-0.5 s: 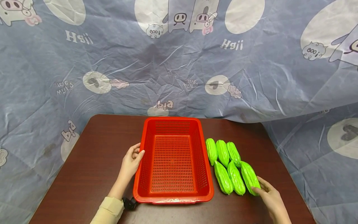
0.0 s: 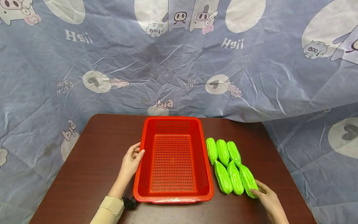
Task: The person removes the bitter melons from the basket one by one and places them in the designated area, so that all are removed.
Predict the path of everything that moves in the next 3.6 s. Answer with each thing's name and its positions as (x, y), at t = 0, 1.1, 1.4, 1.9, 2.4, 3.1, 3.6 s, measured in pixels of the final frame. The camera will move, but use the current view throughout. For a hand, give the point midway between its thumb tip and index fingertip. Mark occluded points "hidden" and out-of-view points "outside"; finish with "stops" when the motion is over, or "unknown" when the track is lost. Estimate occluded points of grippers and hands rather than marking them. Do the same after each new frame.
right hand: (256, 183) (253, 179) (252, 179) (253, 179) (255, 177) (250, 167) (237, 154)

